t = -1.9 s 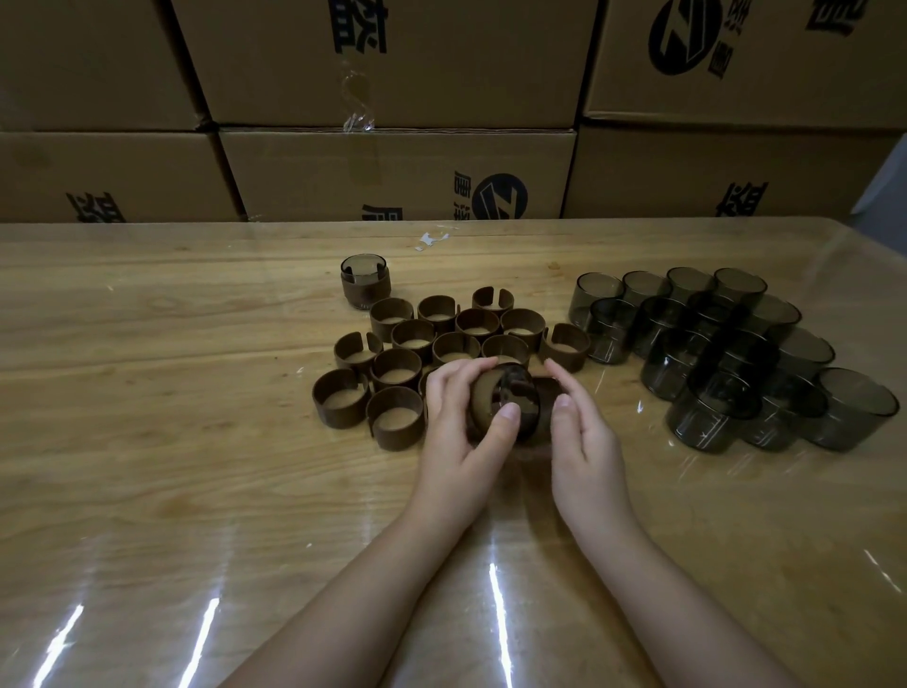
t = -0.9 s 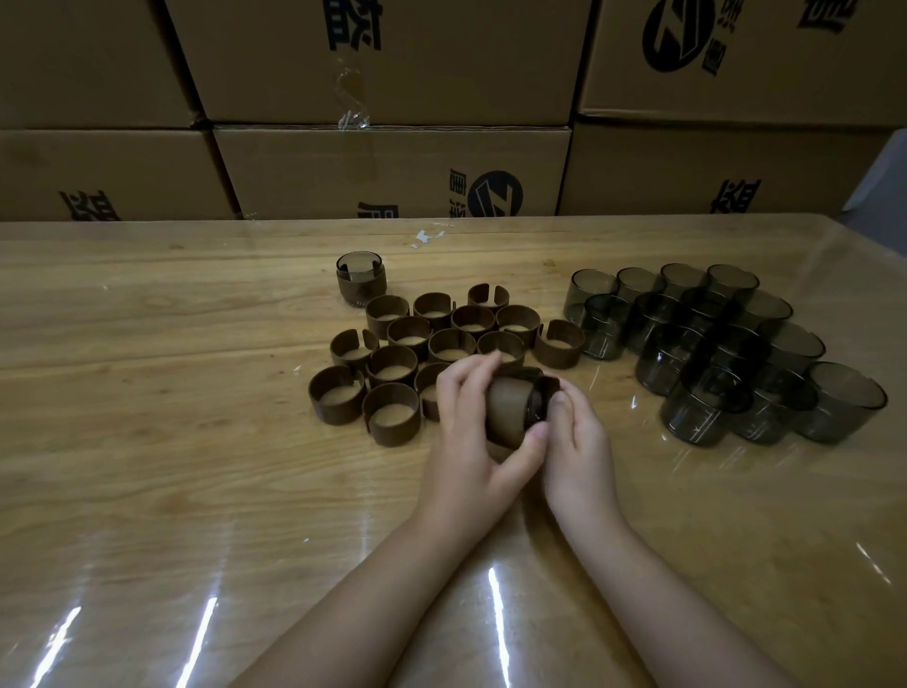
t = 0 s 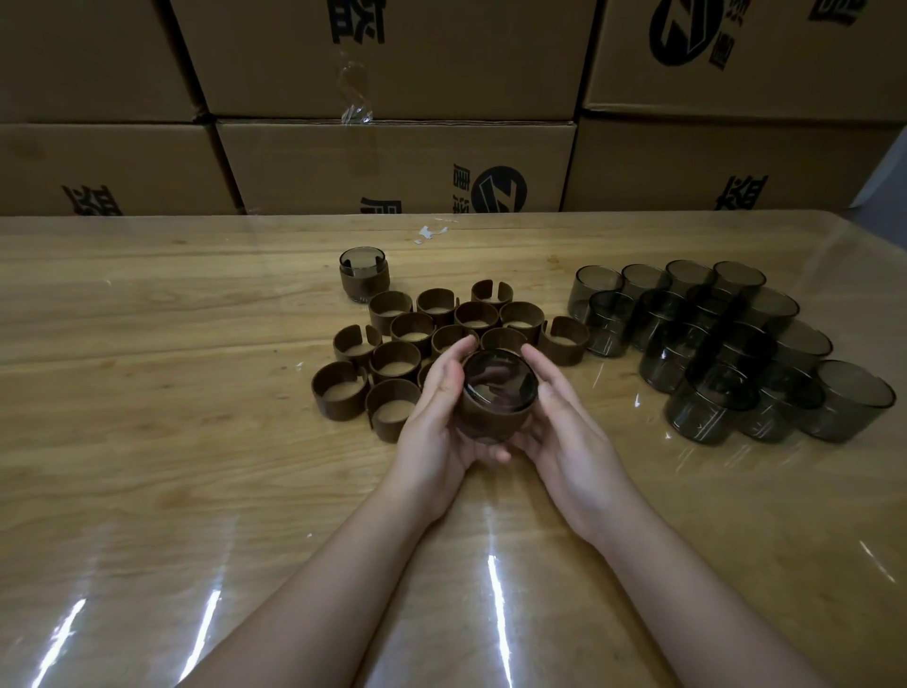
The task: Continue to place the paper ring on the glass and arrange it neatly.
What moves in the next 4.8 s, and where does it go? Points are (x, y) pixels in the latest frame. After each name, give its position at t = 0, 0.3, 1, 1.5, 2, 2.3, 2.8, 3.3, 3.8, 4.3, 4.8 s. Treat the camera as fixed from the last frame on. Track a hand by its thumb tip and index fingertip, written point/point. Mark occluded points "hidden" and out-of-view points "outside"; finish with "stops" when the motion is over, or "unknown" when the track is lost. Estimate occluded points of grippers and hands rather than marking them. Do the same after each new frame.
smoky glass cup: (497, 392) (496, 394) (523, 389) (518, 391) (516, 392) (517, 392) (516, 392) (507, 375) (504, 373) (502, 373) (438, 281)
brown paper ring: (496, 407) (492, 404) (523, 392) (518, 391) (516, 392) (517, 392) (516, 392) (507, 371) (504, 373) (502, 377) (438, 293)
left hand: (465, 362)/(483, 338) (470, 360)/(481, 365) (511, 391)/(510, 346) (513, 401)/(509, 349) (517, 398)/(513, 358) (526, 398)/(515, 358) (524, 396)/(517, 358) (496, 382)/(485, 345) (515, 404)/(465, 333) (512, 392)/(472, 336) (462, 305)/(425, 244)
right hand: (535, 383)/(515, 350) (531, 382)/(511, 347) (539, 381)/(531, 339) (529, 386)/(526, 350) (531, 383)/(527, 350) (528, 382)/(526, 351) (529, 383)/(526, 351) (494, 417)/(527, 346) (506, 412)/(535, 344) (503, 413)/(533, 342) (505, 414)/(529, 351)

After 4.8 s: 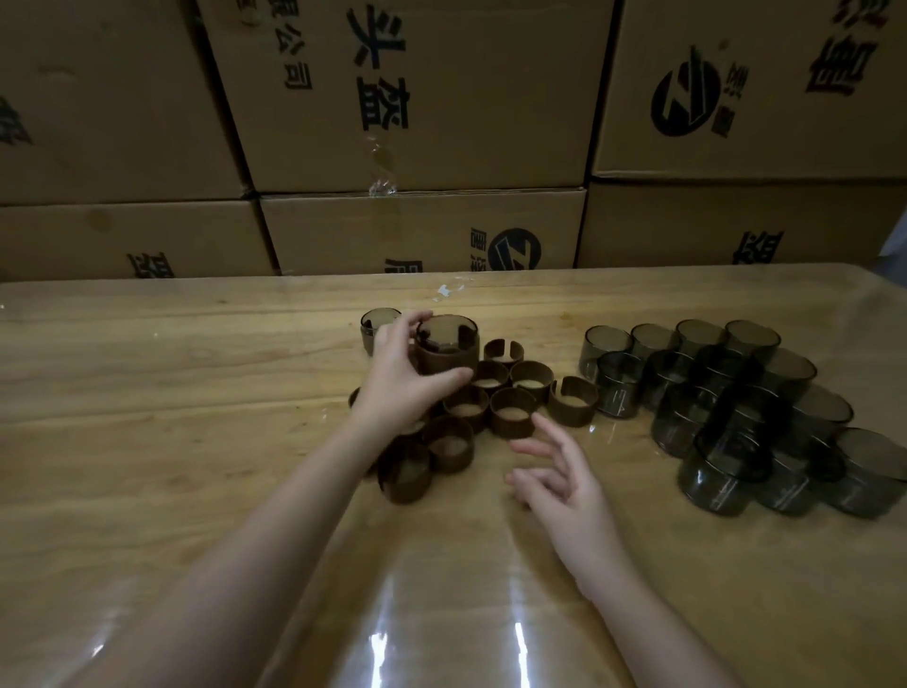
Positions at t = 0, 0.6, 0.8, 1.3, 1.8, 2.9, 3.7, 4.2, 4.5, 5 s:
smoky glass cup: (446, 346) (430, 315) (429, 330) stops
brown paper ring: (446, 357) (432, 323) (431, 338) stops
smoky glass cup: (721, 474) (721, 474) (721, 474) (721, 474) (721, 474) (721, 474) (715, 461) (534, 471) (499, 456) (483, 433)
left hand: (470, 369)/(436, 311) (438, 324)/(424, 315) (435, 341)/(423, 328) (435, 336)/(421, 329) (390, 317)/(397, 303) (504, 498)/(521, 494) (495, 488)/(513, 492) (513, 481)/(496, 434) (499, 490)/(478, 434) (443, 426)/(491, 435)
right hand: (511, 476)/(533, 415) (496, 482)/(510, 428) (499, 483)/(510, 432) (498, 485)/(505, 437) (499, 485)/(503, 439) (546, 466)/(536, 446) (682, 487)/(689, 432) (552, 472)/(541, 433) (536, 463)/(558, 416) (511, 470)/(521, 416)

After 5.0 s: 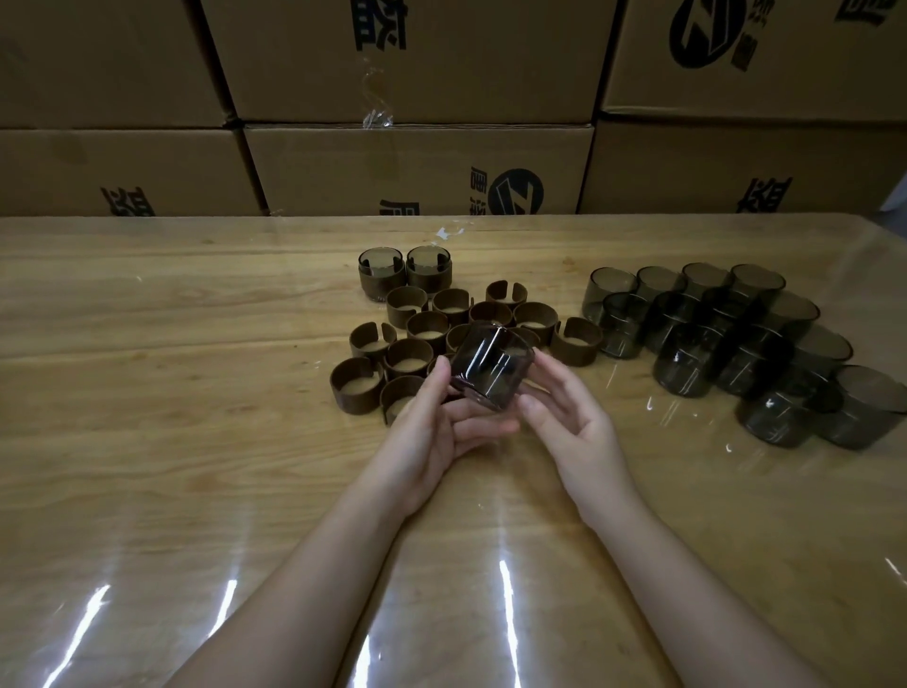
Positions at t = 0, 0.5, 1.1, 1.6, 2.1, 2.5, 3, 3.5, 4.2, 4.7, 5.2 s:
smoky glass cup: (492, 366) (488, 368) (486, 368) (525, 413) (489, 380) (493, 417) (516, 424) (504, 439) (532, 422) (545, 434) (492, 434)
left hand: (453, 358)/(497, 371) (450, 356)/(486, 358) (481, 383)/(457, 369) (523, 441)/(513, 378) (476, 390)/(461, 354) (472, 400)/(499, 379) (483, 384)/(516, 378) (526, 413)/(529, 390) (515, 393)/(527, 388) (555, 430)/(533, 363) (473, 391)/(505, 385)
right hand: (518, 403)/(530, 350) (513, 405)/(518, 353) (516, 405)/(526, 342) (526, 400)/(524, 347) (507, 412)/(511, 352) (491, 431)/(478, 430) (492, 424)/(526, 369) (525, 397)/(486, 392) (531, 395)/(528, 359) (563, 391)/(532, 401) (510, 404)/(467, 405)

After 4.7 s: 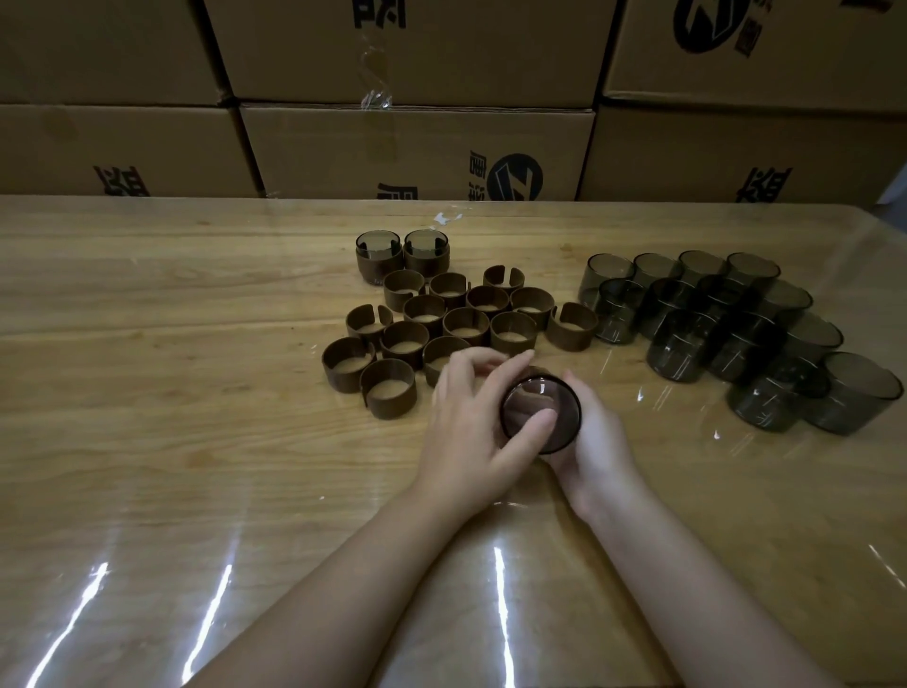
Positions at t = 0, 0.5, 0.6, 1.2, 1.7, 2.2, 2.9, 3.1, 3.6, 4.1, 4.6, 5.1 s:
smoky glass cup: (539, 414) (486, 413) (486, 409) (482, 407) (490, 395) (509, 388) (500, 372) (506, 377) (500, 370) (501, 375) (515, 389) (509, 393)
brown paper ring: (571, 326) (571, 326) (571, 326) (571, 326) (571, 326) (571, 326) (571, 326) (565, 327) (593, 324) (579, 356) (543, 383) (527, 390)
left hand: (548, 409)/(528, 345) (469, 371)/(500, 366) (466, 365)/(500, 368) (458, 367)/(495, 368) (466, 358)/(503, 348) (510, 370)/(504, 336) (486, 346)/(501, 343) (511, 388)/(493, 329) (505, 373)/(498, 343) (500, 384)/(504, 342) (528, 377)/(519, 345) (518, 379)/(519, 354)
right hand: (557, 373)/(526, 383) (505, 384)/(462, 386) (478, 399)/(461, 385) (481, 384)/(476, 363) (480, 413)/(489, 353) (491, 431)/(513, 329) (550, 362)/(560, 304) (554, 368)/(566, 317) (591, 343)/(588, 328) (604, 342)/(583, 316) (545, 359)/(550, 358) (534, 347)/(519, 359)

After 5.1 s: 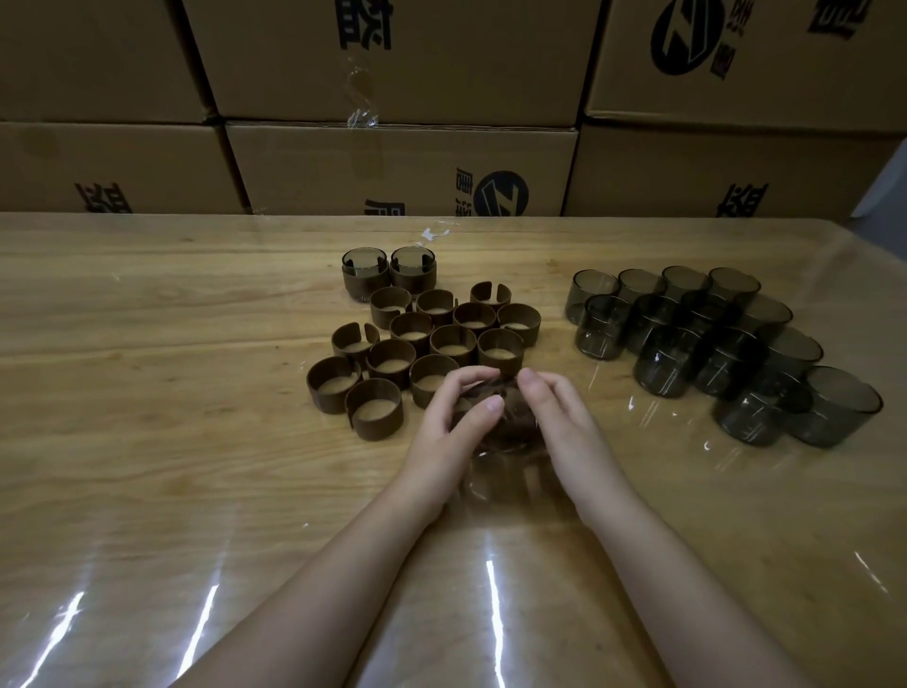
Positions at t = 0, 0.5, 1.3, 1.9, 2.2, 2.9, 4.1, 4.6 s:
smoky glass cup: (496, 414) (499, 415) (476, 397) (475, 396) (477, 397) (517, 381) (502, 394) (502, 395)
brown paper ring: (513, 413) (516, 416) (473, 413) (471, 413) (473, 413) (514, 388) (501, 396) (501, 395)
left hand: (504, 401)/(505, 373) (500, 396)/(509, 375) (452, 362)/(494, 362) (448, 363)/(481, 358) (450, 361)/(478, 364) (504, 399)/(490, 346) (489, 382)/(500, 360) (490, 386)/(498, 364)
right hand: (520, 368)/(506, 379) (548, 373)/(498, 421) (512, 384)/(480, 387) (515, 385)/(475, 375) (505, 379)/(493, 354) (540, 371)/(519, 342) (526, 374)/(503, 354) (529, 376)/(506, 357)

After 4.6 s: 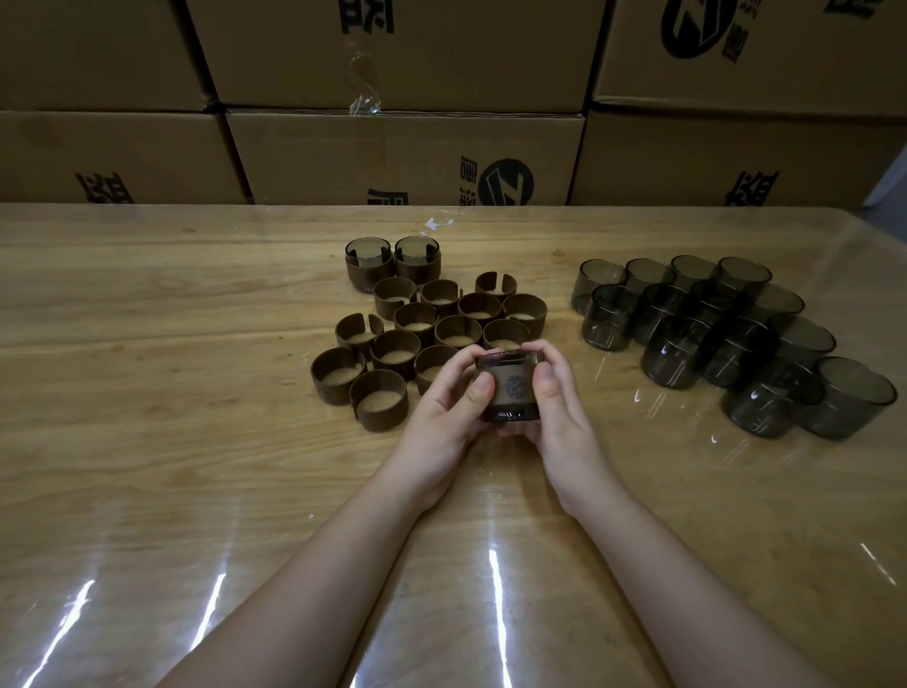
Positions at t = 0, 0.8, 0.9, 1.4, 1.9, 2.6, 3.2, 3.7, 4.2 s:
smoky glass cup: (509, 386) (505, 370) (506, 369) (506, 371) (506, 371) (506, 373) (475, 234) (464, 256) (464, 258)
brown paper ring: (509, 384) (505, 368) (506, 368) (506, 370) (506, 369) (504, 376) (472, 243) (463, 265) (463, 267)
left hand: (496, 376)/(505, 354) (496, 395)/(484, 331) (498, 393)/(487, 332) (503, 393)/(488, 332) (504, 392)/(488, 333) (507, 405)/(486, 339) (504, 406)/(516, 385) (514, 410)/(508, 355) (512, 407)/(518, 370)
right hand: (537, 366)/(513, 347) (525, 375)/(521, 331) (527, 375)/(521, 332) (530, 375)/(522, 334) (528, 375)/(523, 334) (511, 391)/(531, 336) (464, 246)/(484, 226) (456, 264)/(472, 248) (459, 268)/(475, 250)

